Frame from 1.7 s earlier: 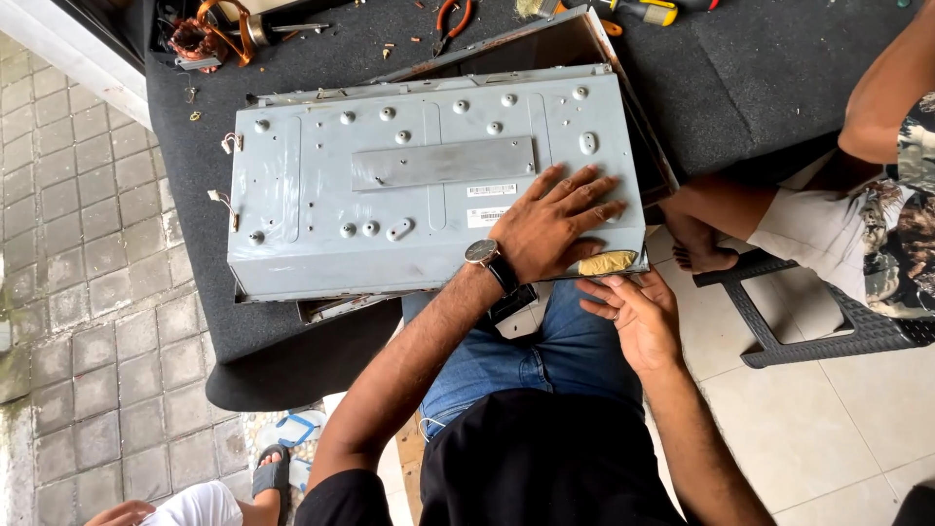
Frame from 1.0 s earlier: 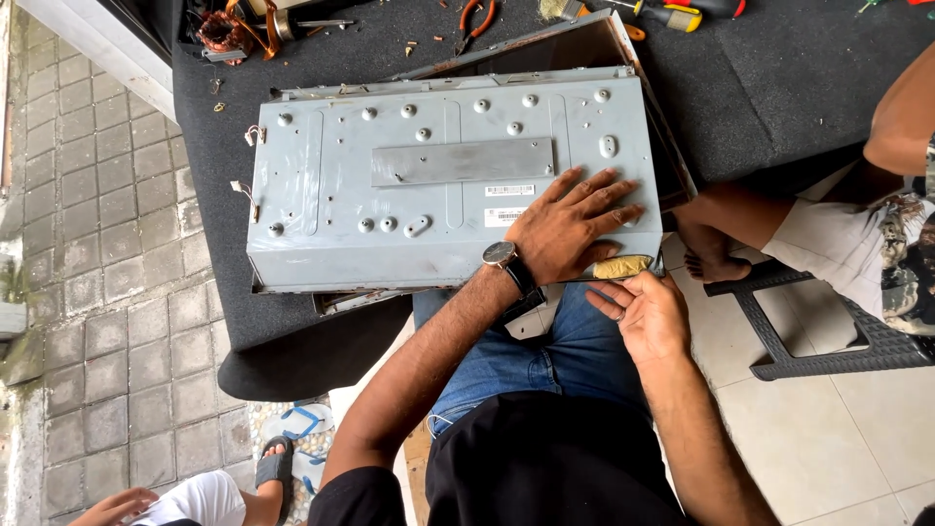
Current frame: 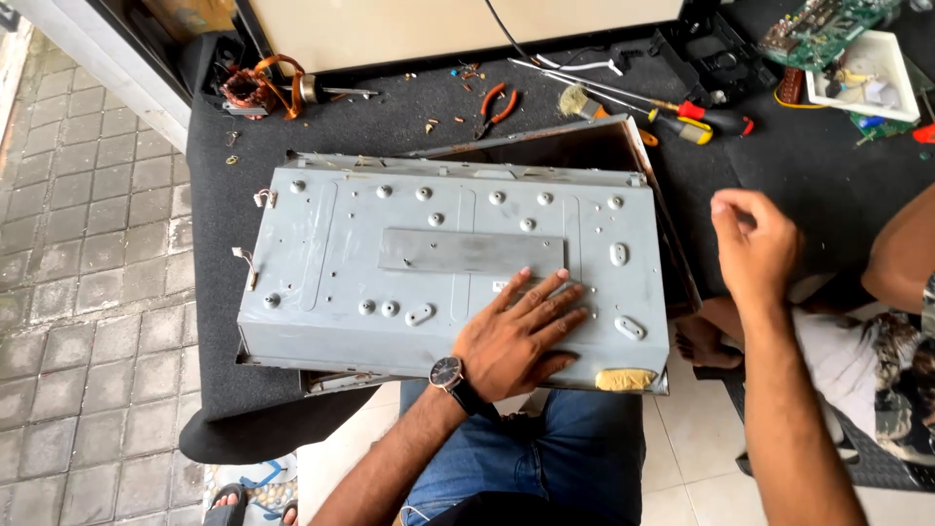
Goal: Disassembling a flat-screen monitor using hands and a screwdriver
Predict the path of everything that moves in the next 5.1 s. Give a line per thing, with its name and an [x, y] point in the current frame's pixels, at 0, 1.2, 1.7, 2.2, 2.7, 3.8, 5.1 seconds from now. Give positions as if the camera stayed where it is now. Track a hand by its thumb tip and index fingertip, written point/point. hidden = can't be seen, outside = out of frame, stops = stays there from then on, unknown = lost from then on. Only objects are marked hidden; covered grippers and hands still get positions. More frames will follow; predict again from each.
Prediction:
yellow and grey long screwdriver: [643, 113] hidden hidden [575, 324] [515, 350] outside [691, 480]
left hand: [574, 359]/[584, 309] [570, 335]/[571, 308] [461, 392]/[489, 414] [448, 383]/[476, 385] [451, 384]/[470, 395] [455, 388]/[480, 387] [456, 386]/[450, 404]

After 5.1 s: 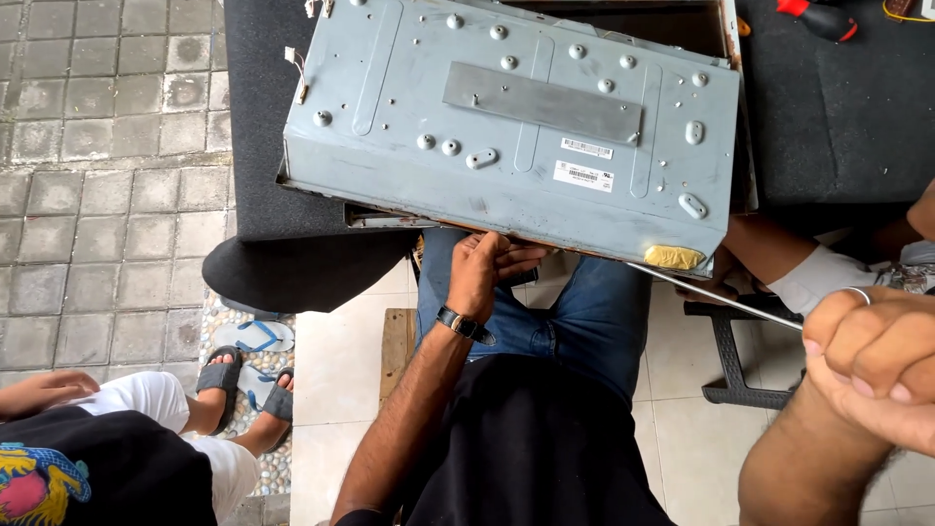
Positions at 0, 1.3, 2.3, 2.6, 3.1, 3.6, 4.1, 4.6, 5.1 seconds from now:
yellow and grey long screwdriver: [774, 317] [716, 355] [834, 328] [832, 304] [833, 300] [825, 296] [845, 281] [814, 325] [768, 425]
left hand: [505, 241]/[498, 257] [552, 258]/[562, 262] [619, 267]/[624, 275] [621, 266]/[625, 276] [621, 267]/[632, 269] [623, 266]/[631, 271] [622, 265]/[624, 274] [621, 266]/[622, 277] [622, 267]/[618, 285]
right hand: [884, 394]/[905, 397] [732, 456]/[739, 458] outside outside outside outside [905, 276]/[891, 313] [889, 387]/[869, 388] [795, 487]/[791, 431]

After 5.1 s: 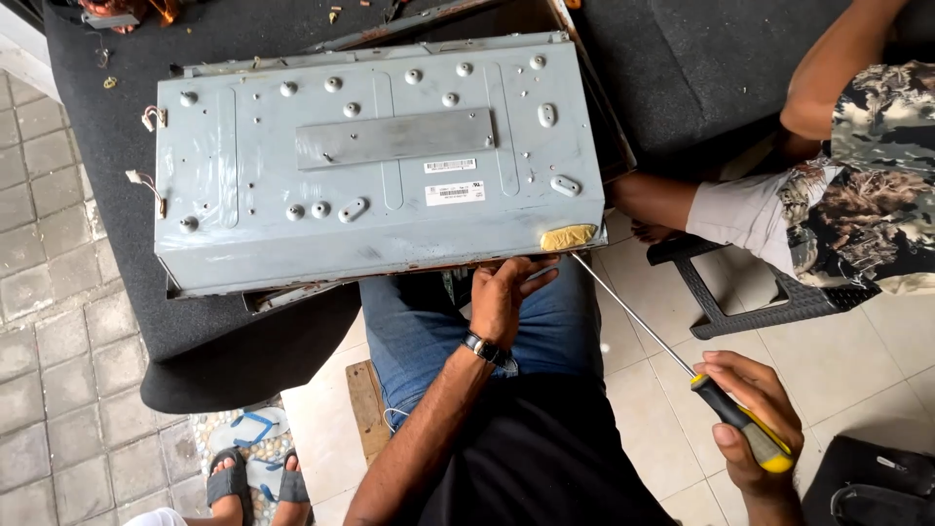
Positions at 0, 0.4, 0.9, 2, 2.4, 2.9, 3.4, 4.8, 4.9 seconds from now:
yellow and grey long screwdriver: [690, 371] [700, 325] [722, 240] [681, 237] [673, 249] [670, 256] [681, 227] [651, 361] [651, 365]
left hand: [526, 261]/[526, 280] [559, 258]/[564, 263] [555, 255]/[564, 254] [553, 253]/[566, 247] [554, 252]/[566, 247] [554, 254]/[566, 248] [553, 254]/[566, 251] [557, 255]/[564, 264] [557, 254]/[562, 264]
right hand: [725, 425]/[713, 370] [756, 376]/[732, 366] [874, 262]/[837, 271] [794, 236]/[774, 265] [785, 264]/[763, 284] [775, 282]/[756, 300] [689, 210]/[697, 233] [647, 405]/[640, 379] [647, 410]/[640, 386]

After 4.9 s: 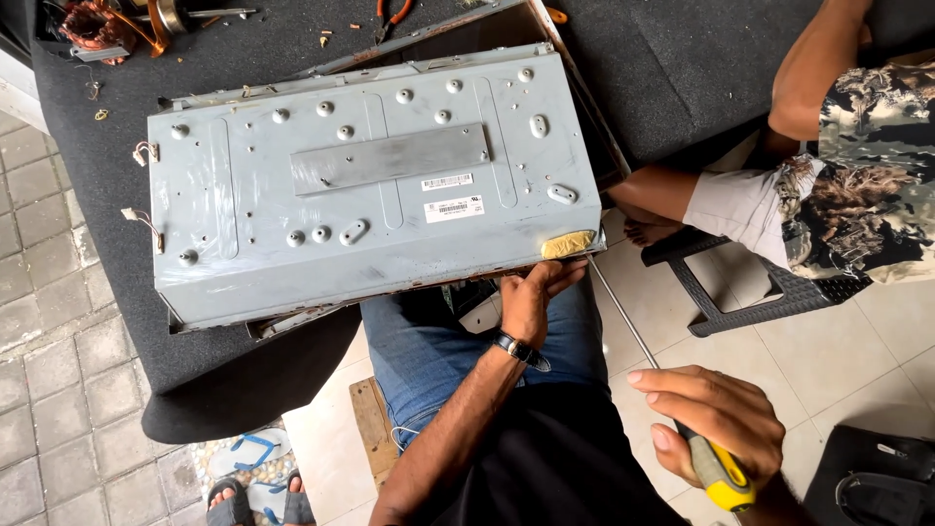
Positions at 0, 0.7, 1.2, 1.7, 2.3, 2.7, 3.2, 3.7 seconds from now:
yellow and grey long screwdriver: [662, 378] [712, 366] [753, 268] [739, 189] [719, 171] [713, 136] [739, 172] [692, 152]
left hand: [558, 266]/[564, 276] [560, 263]/[569, 259] [562, 263]/[574, 248] [565, 263]/[556, 284] [565, 261]/[568, 273] [564, 260]/[571, 268] [562, 262]/[553, 278] [565, 263]/[583, 263]
right hand: [661, 424]/[652, 399] [756, 415]/[737, 385] [828, 275]/[815, 279] [901, 178]/[851, 159] [869, 161]/[811, 149] [783, 120]/[751, 128] [877, 126]/[826, 150] [686, 154]/[692, 160]

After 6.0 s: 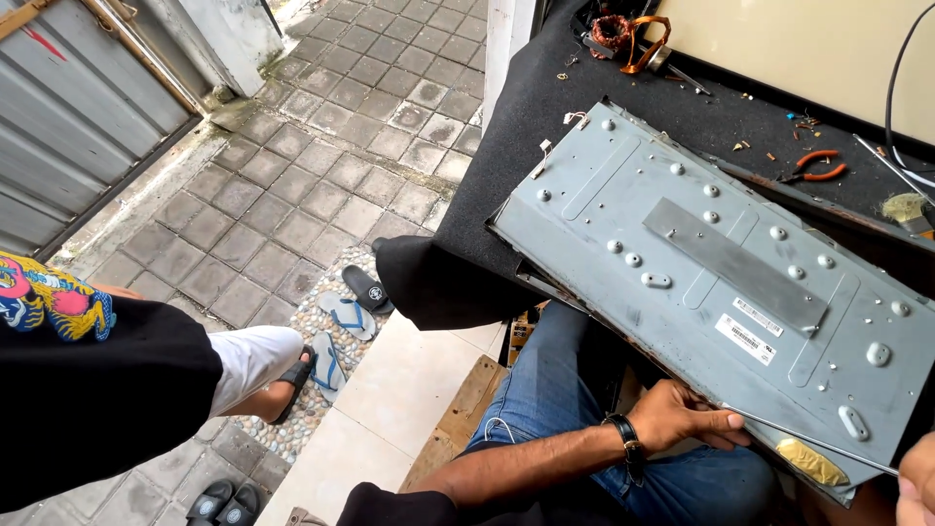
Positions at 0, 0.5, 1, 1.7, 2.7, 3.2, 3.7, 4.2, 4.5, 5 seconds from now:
yellow and grey long screwdriver: hidden [820, 438] [829, 384] [724, 297] [652, 302] [514, 386] [646, 278] [501, 360] [495, 365] [499, 374]
left hand: [739, 424]/[744, 419] [699, 451]/[692, 453] [563, 287]/[563, 315] [560, 279]/[561, 311] [563, 283]/[563, 311] [572, 289]/[567, 314] [574, 291]/[570, 315] [573, 294]/[566, 316] [577, 296]/[566, 317] [571, 293]/[561, 314]

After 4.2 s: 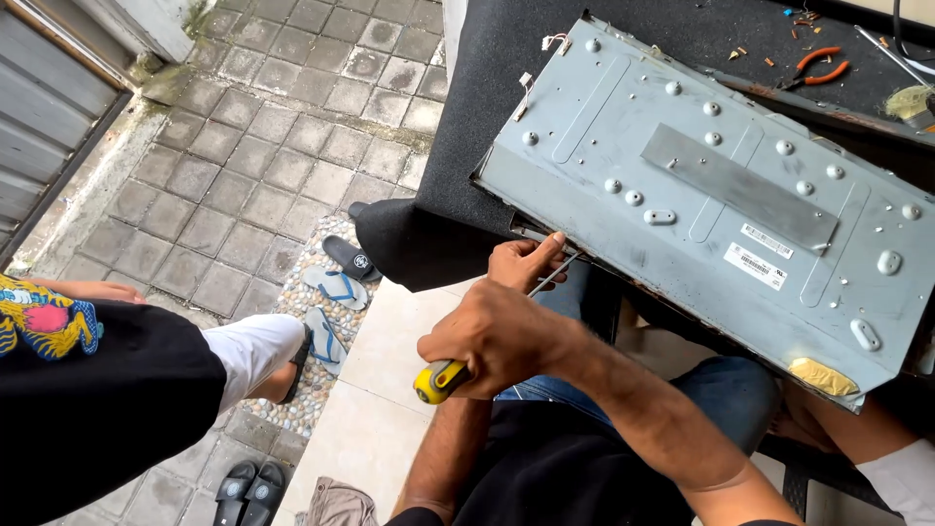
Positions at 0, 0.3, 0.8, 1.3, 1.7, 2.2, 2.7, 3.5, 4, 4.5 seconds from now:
yellow and grey long screwdriver: [504, 323] [496, 327] [502, 335] [639, 197] [649, 185] [633, 148] [576, 87] [552, 71] [538, 70] [536, 65]
left hand: [568, 238]/[561, 262] [573, 240]/[562, 263] [566, 238]/[557, 262] [471, 166]/[474, 196] [480, 161]/[481, 188] [479, 167]/[482, 195] [471, 170]/[481, 191] stops
right hand: [440, 381]/[444, 365] [435, 392]/[437, 376] [442, 409]/[449, 389] [628, 207]/[640, 213] [663, 213]/[659, 219] [709, 125]/[722, 133] [637, 20]/[607, 64] [594, 6]/[573, 59] [585, 11]/[565, 60] [576, 8]/[559, 60]

